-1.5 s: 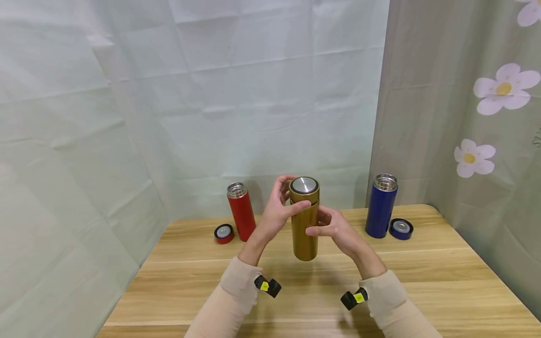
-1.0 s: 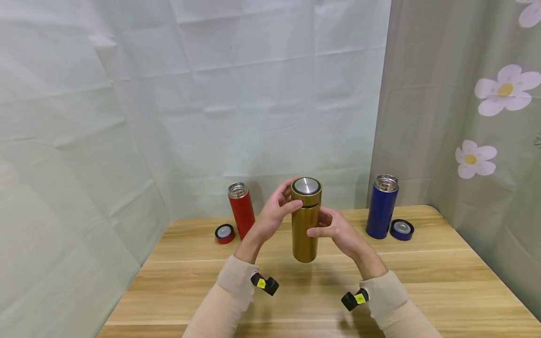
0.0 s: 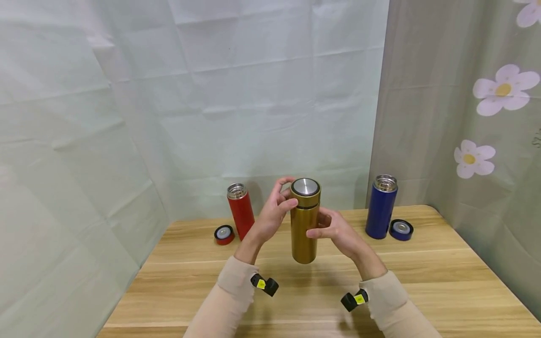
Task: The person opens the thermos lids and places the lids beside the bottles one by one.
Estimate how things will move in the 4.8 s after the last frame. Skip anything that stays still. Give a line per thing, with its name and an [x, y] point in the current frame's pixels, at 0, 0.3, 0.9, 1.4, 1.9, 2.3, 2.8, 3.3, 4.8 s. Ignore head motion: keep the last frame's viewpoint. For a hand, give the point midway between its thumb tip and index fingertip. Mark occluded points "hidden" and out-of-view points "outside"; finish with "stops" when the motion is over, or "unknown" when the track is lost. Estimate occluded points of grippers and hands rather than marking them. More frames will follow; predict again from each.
gold thermos bottle: [304, 233] [305, 232] [305, 231] [304, 231] [305, 231] [306, 230] [307, 228] [309, 226] [277, 229]
gold thermos lid: [305, 192] [304, 191] [303, 189] [303, 189] [296, 179] [285, 178] [278, 180] [275, 192] [221, 235]
left hand: [287, 190] [291, 188] [292, 187] [292, 186] [283, 178] [275, 173] [265, 180] [264, 190] [213, 232]
right hand: [294, 220] [294, 220] [294, 220] [294, 219] [294, 220] [295, 219] [296, 219] [298, 217] [265, 219]

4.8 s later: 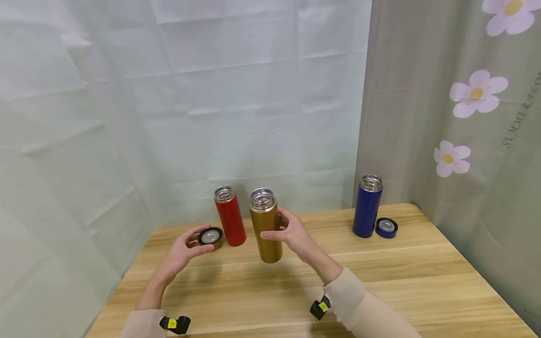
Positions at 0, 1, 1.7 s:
gold thermos bottle: [267, 231] [227, 239] [223, 241]
gold thermos lid: [211, 238] [198, 258] [199, 260]
left hand: [201, 236] [188, 256] [191, 260]
right hand: [255, 221] [215, 231] [210, 234]

